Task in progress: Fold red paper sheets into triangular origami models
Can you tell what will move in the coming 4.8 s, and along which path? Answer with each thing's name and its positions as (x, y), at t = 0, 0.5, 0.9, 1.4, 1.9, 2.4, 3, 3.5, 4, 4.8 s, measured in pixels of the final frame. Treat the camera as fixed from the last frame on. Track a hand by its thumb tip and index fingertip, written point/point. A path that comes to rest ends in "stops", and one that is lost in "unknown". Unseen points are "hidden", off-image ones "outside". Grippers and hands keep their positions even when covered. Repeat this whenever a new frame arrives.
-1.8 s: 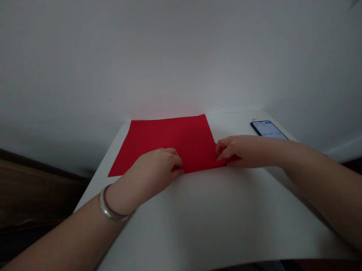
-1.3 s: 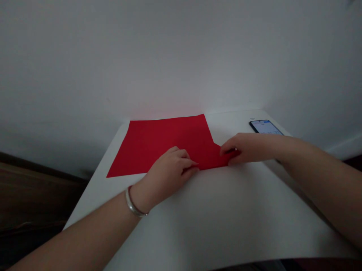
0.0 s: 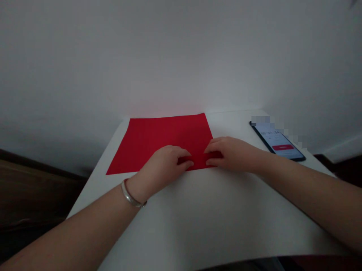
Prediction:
folded red paper model: (199, 157) (197, 157) (198, 157) (198, 157) (199, 155) (198, 156) (198, 155) (198, 157) (201, 155) (205, 148)
left hand: (192, 162)/(190, 163) (181, 166)/(178, 166) (179, 166)/(175, 165) (173, 168)/(173, 160) (201, 195)/(205, 172) (207, 194)/(209, 166) (210, 196)/(206, 168) (200, 197)/(188, 183) (204, 186)/(197, 167) (214, 189)/(213, 160)
right hand: (207, 162)/(205, 161) (207, 160)/(207, 161) (208, 160)/(208, 160) (208, 160)/(208, 161) (208, 160)/(209, 160) (211, 162)/(208, 157) (211, 161)/(208, 156) (210, 161)/(210, 155) (210, 161)/(210, 154) (217, 159)/(216, 148)

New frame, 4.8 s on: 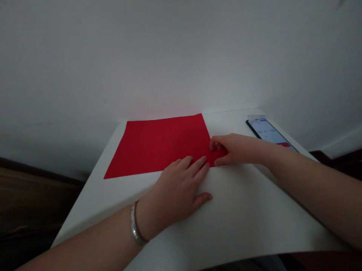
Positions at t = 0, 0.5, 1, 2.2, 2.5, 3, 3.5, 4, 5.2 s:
folded red paper model: (202, 153) (204, 154) (206, 154) (204, 148) (202, 150) (201, 152) (202, 152) (201, 154) (213, 160)
left hand: (212, 195)/(210, 165) (211, 195)/(213, 166) (211, 195)/(213, 166) (210, 192)/(208, 163) (209, 195)/(203, 164) (187, 185)/(172, 167) (202, 198)/(188, 167) (191, 191)/(174, 172) (190, 174)/(193, 170)
right hand: (215, 163)/(213, 152) (221, 165)/(221, 153) (232, 163)/(239, 156) (208, 198)/(201, 160) (207, 202)/(201, 160) (208, 204)/(198, 164) (215, 200)/(206, 161) (232, 182)/(237, 167) (238, 147)/(230, 147)

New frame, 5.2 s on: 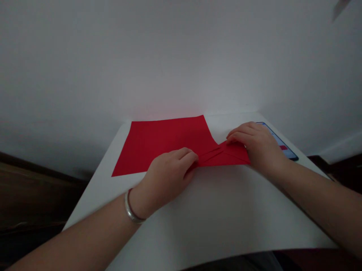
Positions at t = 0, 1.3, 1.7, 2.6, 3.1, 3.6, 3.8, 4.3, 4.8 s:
folded red paper model: (214, 156) (211, 150) (211, 151) (216, 143) (217, 143) (218, 143) (217, 142) (217, 141) (217, 145)
left hand: (193, 167)/(196, 164) (195, 169)/(206, 160) (194, 166)/(202, 158) (202, 167)/(199, 164) (196, 167)/(197, 168) (196, 172)/(196, 172) (195, 175)/(201, 170) (199, 177)/(200, 169) (198, 177)/(199, 170)
right hand: (236, 145)/(229, 145) (222, 160)/(217, 157) (224, 158)/(217, 155) (208, 165)/(207, 166) (210, 164)/(211, 165) (209, 162)/(211, 163) (210, 161)/(212, 163) (210, 160)/(212, 161) (217, 166)/(214, 167)

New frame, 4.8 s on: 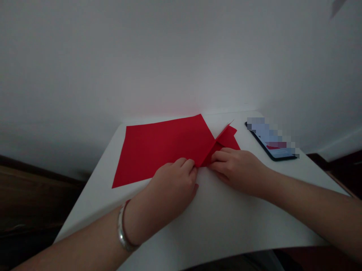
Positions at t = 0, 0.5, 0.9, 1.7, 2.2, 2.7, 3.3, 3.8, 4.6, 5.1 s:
folded red paper model: (215, 148) (213, 147) (214, 146) (213, 148) (213, 153) (214, 154) (213, 155) (214, 155) (199, 143) (206, 154)
left hand: (195, 182)/(196, 174) (196, 177)/(196, 172) (197, 168)/(202, 152) (198, 174)/(202, 166) (198, 176)/(204, 167) (199, 180)/(205, 170) (202, 187)/(201, 178) (203, 183)/(208, 159) (184, 151)/(186, 143) (204, 184)/(217, 174)
right hand: (216, 170)/(213, 171) (216, 171)/(212, 171) (211, 171)/(201, 166) (218, 162)/(215, 162) (222, 152)/(218, 143) (223, 147)/(221, 135) (224, 141)/(225, 124) (222, 145)/(237, 120) (214, 156)/(212, 153) (214, 153)/(215, 148)

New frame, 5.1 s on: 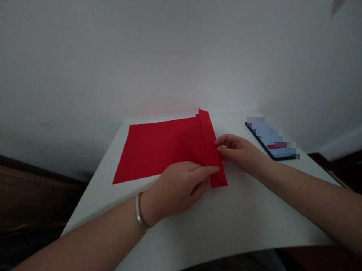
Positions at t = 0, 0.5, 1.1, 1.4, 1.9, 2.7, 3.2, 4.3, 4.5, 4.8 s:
folded red paper model: (207, 151) (211, 159) (200, 155) (196, 152) (197, 154) stops
left hand: (205, 179)/(218, 169) (202, 167)/(214, 160) (203, 170)/(212, 158) (196, 168)/(206, 157) (196, 171)/(207, 160) (203, 175)/(213, 165) stops
right hand: (215, 150)/(215, 145) (213, 152)/(209, 148) (214, 156)/(210, 153) (215, 168)/(211, 159) (214, 165)/(211, 166) (214, 159)/(213, 161) (220, 162)/(215, 164) (223, 164)/(219, 166) (223, 159)/(222, 161) (218, 160)/(216, 159)

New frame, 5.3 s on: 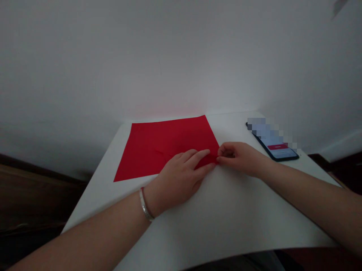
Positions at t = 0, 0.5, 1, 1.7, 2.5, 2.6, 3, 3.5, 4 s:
folded red paper model: (198, 153) (202, 173) (205, 160) (204, 148) (207, 159) (205, 158) stops
left hand: (203, 176)/(216, 163) (194, 163)/(194, 161) (195, 161)/(201, 156) (198, 162)/(205, 146) (204, 171)/(206, 160) (204, 172)/(211, 161) (194, 171)/(207, 159) (195, 171)/(205, 160) (196, 175)/(211, 164)
right hand: (218, 159)/(220, 160) (223, 143)/(221, 143) (219, 150)/(218, 137) (219, 154)/(215, 134) (220, 162)/(217, 164) (218, 163)/(216, 164) (221, 163)/(215, 160) (218, 166)/(213, 162) (221, 158)/(216, 156)

